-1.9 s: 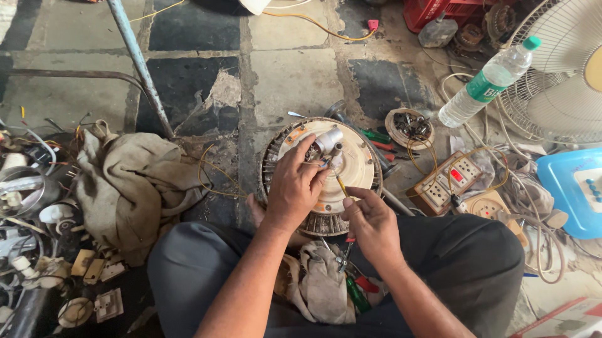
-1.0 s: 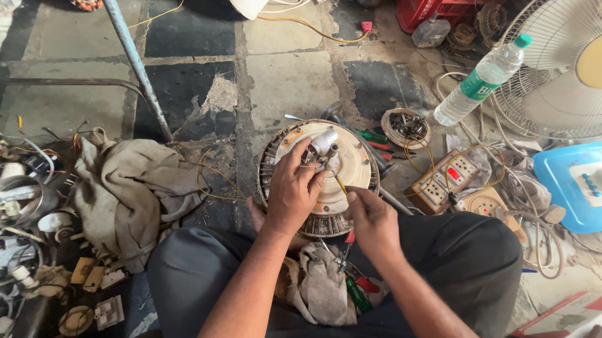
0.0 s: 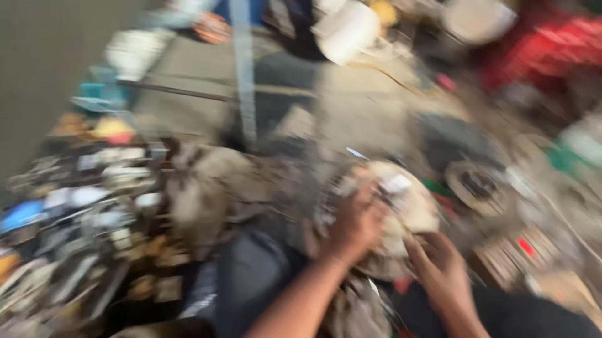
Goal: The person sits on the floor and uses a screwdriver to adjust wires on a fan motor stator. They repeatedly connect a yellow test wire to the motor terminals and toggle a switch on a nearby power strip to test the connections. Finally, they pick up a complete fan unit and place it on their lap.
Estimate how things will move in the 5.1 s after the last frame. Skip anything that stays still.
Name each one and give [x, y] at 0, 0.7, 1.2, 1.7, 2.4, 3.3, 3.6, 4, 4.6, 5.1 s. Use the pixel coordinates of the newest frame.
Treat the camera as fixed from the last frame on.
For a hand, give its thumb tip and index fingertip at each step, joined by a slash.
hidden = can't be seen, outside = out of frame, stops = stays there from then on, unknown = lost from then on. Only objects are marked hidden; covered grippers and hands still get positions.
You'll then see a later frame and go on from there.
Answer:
yellow screwdriver: [406, 231] [403, 228] [403, 228] [409, 237] [402, 229] [414, 235] [423, 218] [413, 215] [415, 234] [407, 229]
left hand: [382, 210]/[383, 197] [387, 213]/[382, 203] [388, 211]/[383, 203] [387, 212]/[383, 201] [387, 212]/[382, 202] [388, 214]/[381, 206] [370, 211]/[363, 198] [391, 220]/[401, 201] [381, 227]/[399, 212] [382, 221]/[386, 212]
right hand: [415, 248]/[416, 242] [408, 234]/[404, 235] [407, 234]/[404, 234] [402, 245]/[410, 231] [409, 234]/[401, 238] [425, 239]/[414, 245] [400, 225]/[410, 212] [404, 218]/[411, 218] [402, 228]/[408, 222] [398, 227]/[401, 219]

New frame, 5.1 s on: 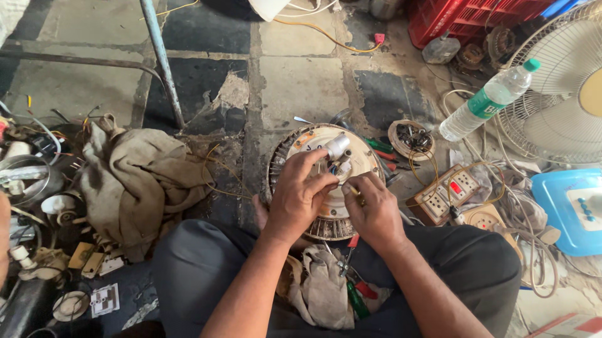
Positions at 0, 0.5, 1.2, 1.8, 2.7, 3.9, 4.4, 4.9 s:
yellow screwdriver: [356, 192] [375, 183] [364, 174] [364, 174] [357, 202] [359, 197] stops
left hand: [331, 188]/[333, 178] [333, 182]/[328, 175] [325, 179]/[321, 172] [326, 176]/[322, 172] [330, 174]/[323, 170] [333, 177]/[327, 171] stops
right hand: [347, 191]/[349, 182] [356, 184]/[361, 173] [346, 173]/[352, 168] [345, 174]/[352, 168] [354, 215]/[358, 197] [362, 206]/[358, 193] [361, 196]/[355, 186] [364, 198]/[358, 195]

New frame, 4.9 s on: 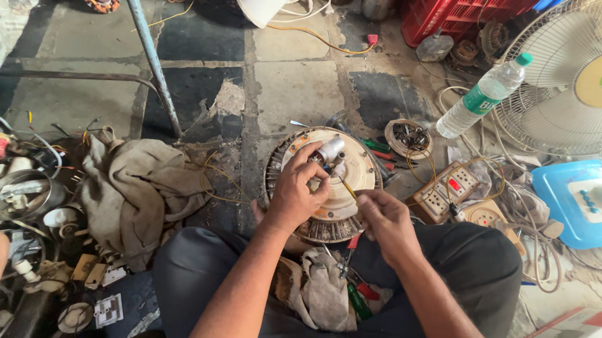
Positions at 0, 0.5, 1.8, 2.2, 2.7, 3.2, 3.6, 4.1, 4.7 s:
yellow screwdriver: [354, 195] [353, 196] [354, 196] [353, 193] [355, 196] [349, 189] [353, 194] [358, 197] [362, 187]
left hand: [327, 181]/[320, 176] [328, 180]/[321, 175] [330, 179]/[323, 175] [332, 178]/[325, 170] [331, 179]/[325, 171] [331, 177]/[326, 171] [332, 177]/[327, 170] [332, 178]/[326, 171] [286, 168]/[287, 161]
right hand: [360, 199]/[355, 197] [361, 198]/[356, 199] [361, 199]/[356, 198] [359, 199]/[355, 199] [358, 195]/[353, 198] [352, 196]/[351, 200] [356, 192]/[350, 200] [350, 200]/[358, 191] [362, 195]/[365, 190]

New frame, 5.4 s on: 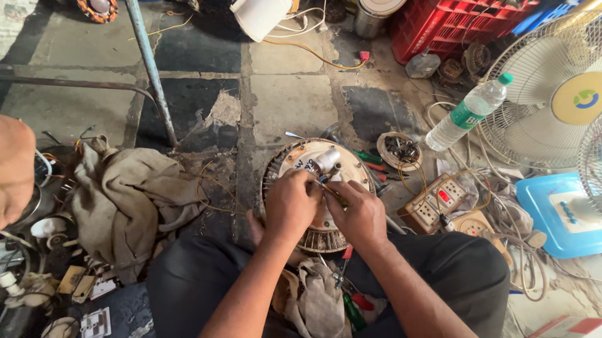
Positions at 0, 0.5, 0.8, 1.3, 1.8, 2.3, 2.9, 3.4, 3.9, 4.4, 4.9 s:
yellow screwdriver: [337, 196] [357, 192] [368, 191] [376, 187] [384, 191] [376, 190] [388, 206] [371, 218] [364, 210] [356, 202] [353, 200]
left hand: [317, 186]/[312, 179] [323, 173]/[332, 167] [332, 177]/[333, 167] [339, 188]/[337, 180] [330, 187]/[336, 180] [335, 190]/[333, 183] [325, 191]/[318, 187] [333, 191]/[326, 189] stops
right hand: [328, 195]/[330, 184] [339, 194]/[338, 187] [341, 190]/[348, 178] [355, 181]/[357, 184] [357, 194]/[354, 186] [349, 194]/[352, 188] [384, 219]/[373, 203] [366, 223]/[372, 210] [359, 214]/[361, 204] [362, 207]/[357, 201] [362, 206]/[358, 201]

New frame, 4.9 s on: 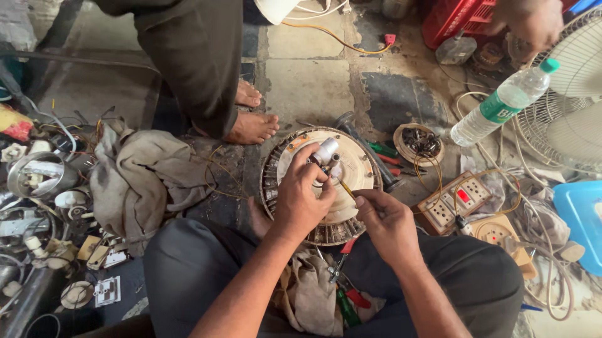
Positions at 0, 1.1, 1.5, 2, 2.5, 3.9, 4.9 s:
yellow screwdriver: [352, 194] [352, 197] [350, 194] [352, 195] [359, 205] [351, 192] [351, 192]

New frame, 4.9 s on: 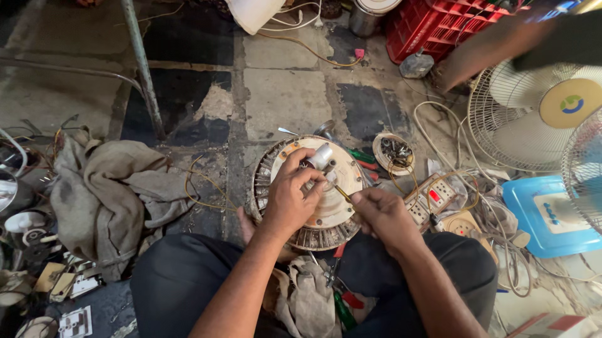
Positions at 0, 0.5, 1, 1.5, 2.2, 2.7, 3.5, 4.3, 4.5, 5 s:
yellow screwdriver: [346, 196] [344, 196] [344, 197] [344, 196] [355, 215] [396, 236] [315, 285] [351, 251] [344, 197] [368, 207]
yellow test wire: [194, 196] [194, 196] [194, 196] [194, 196] [194, 196] [194, 196] [194, 178] [248, 161] [287, 206] [283, 225]
left hand: [324, 186]/[320, 179] [324, 186]/[320, 180] [324, 186]/[319, 180] [324, 185]/[320, 178] [325, 187]/[320, 181] [324, 198]/[320, 184] [193, 171]/[193, 169] [244, 181]/[259, 179] [283, 224]/[296, 223] [280, 237]/[281, 234]
right hand: [352, 196]/[348, 203] [347, 206]/[349, 198] [349, 202]/[347, 200] [352, 204]/[350, 205] [353, 194]/[341, 209] [397, 213]/[388, 225] [303, 298]/[302, 278] [328, 252]/[320, 243] [328, 208]/[312, 196] [349, 198]/[335, 216]

